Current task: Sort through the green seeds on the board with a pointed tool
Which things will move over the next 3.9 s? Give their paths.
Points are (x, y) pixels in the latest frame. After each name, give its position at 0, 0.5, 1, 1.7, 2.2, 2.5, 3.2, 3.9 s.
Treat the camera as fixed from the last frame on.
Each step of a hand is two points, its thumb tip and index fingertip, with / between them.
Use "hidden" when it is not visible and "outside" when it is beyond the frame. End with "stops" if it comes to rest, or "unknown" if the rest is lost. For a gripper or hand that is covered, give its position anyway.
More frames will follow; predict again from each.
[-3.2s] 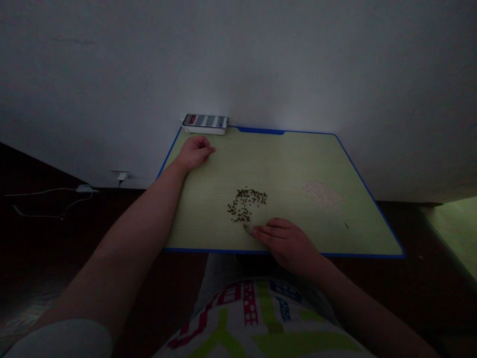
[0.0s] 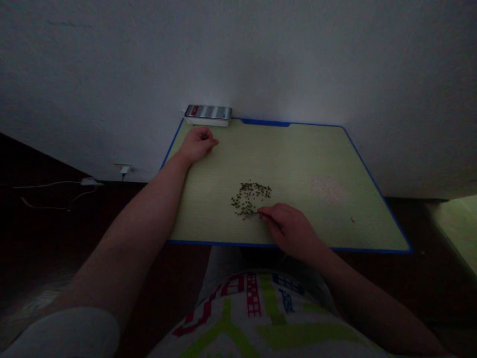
small clear pointed plastic scraper: (256, 214) (244, 221) (260, 234) (256, 235) (270, 235) (247, 234) (239, 223) (259, 226)
right hand: (265, 216)/(254, 213) (256, 218)/(244, 218) (273, 230)/(260, 233) (275, 242)/(257, 238) (282, 234)/(273, 234) (260, 245)/(245, 235) (242, 244)/(232, 228) (271, 248)/(255, 232)

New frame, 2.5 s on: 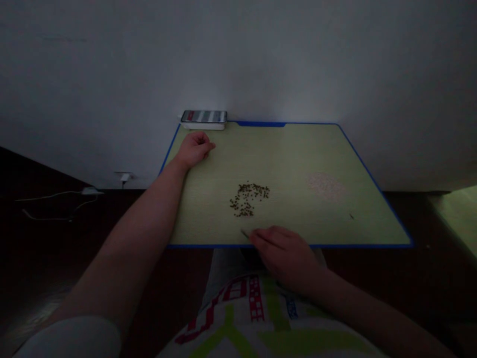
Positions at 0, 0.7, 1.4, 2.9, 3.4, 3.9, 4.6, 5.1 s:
small clear pointed plastic scraper: (247, 236) (238, 224) (259, 227) (259, 216) (300, 193) (261, 217) (270, 200) (284, 195)
right hand: (260, 246)/(245, 237) (242, 246)/(232, 230) (272, 248)/(255, 233) (268, 232)/(256, 218) (306, 204)/(295, 194) (271, 233)/(257, 221) (279, 214)/(266, 202) (295, 206)/(282, 195)

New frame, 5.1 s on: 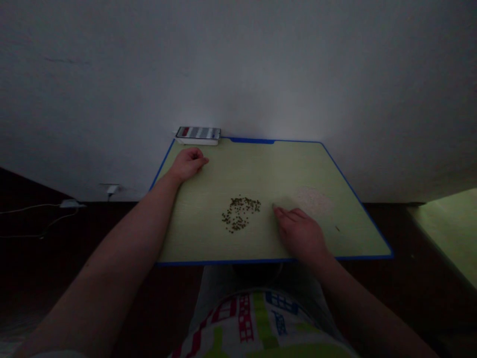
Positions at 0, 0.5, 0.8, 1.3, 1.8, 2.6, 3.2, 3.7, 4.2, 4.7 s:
small clear pointed plastic scraper: (275, 208) (256, 229) (246, 234) (243, 244) (242, 236) (225, 244) (234, 239) (253, 235) (249, 236) (247, 239)
right hand: (285, 219)/(273, 208) (265, 244)/(253, 235) (256, 249)/(244, 240) (256, 257)/(241, 250) (254, 242)/(239, 238) (239, 246)/(225, 249) (248, 248)/(235, 245) (269, 243)/(251, 238) (266, 246)/(250, 241) (263, 248)/(249, 245)

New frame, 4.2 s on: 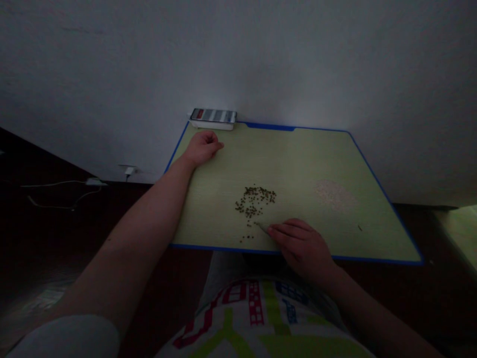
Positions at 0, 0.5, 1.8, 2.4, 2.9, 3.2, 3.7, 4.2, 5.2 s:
small clear pointed plastic scraper: (262, 227) (260, 230) (246, 225) (263, 233) (248, 236) (243, 225) (264, 224) (256, 228) (251, 228)
right hand: (280, 238)/(263, 231) (277, 240)/(262, 235) (258, 234)/(243, 227) (277, 241)/(259, 233) (263, 245)/(246, 242) (258, 234)/(240, 230) (279, 233)/(263, 226) (272, 238)/(257, 233) (267, 239)/(252, 233)

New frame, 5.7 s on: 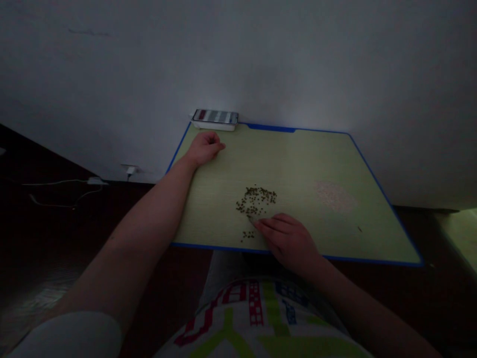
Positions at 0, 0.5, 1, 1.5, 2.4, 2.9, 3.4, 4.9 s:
small clear pointed plastic scraper: (253, 221) (253, 219) (254, 236) (251, 225) (245, 226) (240, 230) (251, 221) (240, 233)
right hand: (267, 231)/(253, 225) (265, 227)/(250, 220) (268, 242)/(252, 238) (266, 235)/(249, 229) (260, 233)/(244, 229) (254, 237)/(241, 234) (266, 229)/(252, 225) (255, 238)/(240, 235)

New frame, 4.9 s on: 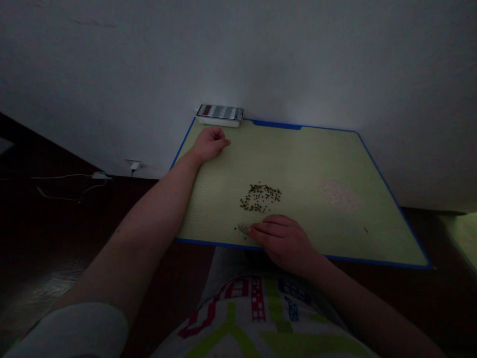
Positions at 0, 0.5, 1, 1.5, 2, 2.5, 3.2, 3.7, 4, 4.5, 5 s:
small clear pointed plastic scraper: (244, 230) (246, 239) (242, 236) (270, 236) (288, 215) (267, 232) (272, 206) (279, 215) (273, 209) stops
right hand: (260, 235)/(244, 232) (248, 257)/(243, 259) (236, 266)/(239, 268) (275, 256)/(268, 257) (302, 217)/(289, 209) (280, 230)/(265, 225) (286, 210)/(268, 206) (298, 220)/(280, 216) (292, 211)/(274, 209) (282, 206)/(270, 203) (284, 210)/(275, 211)

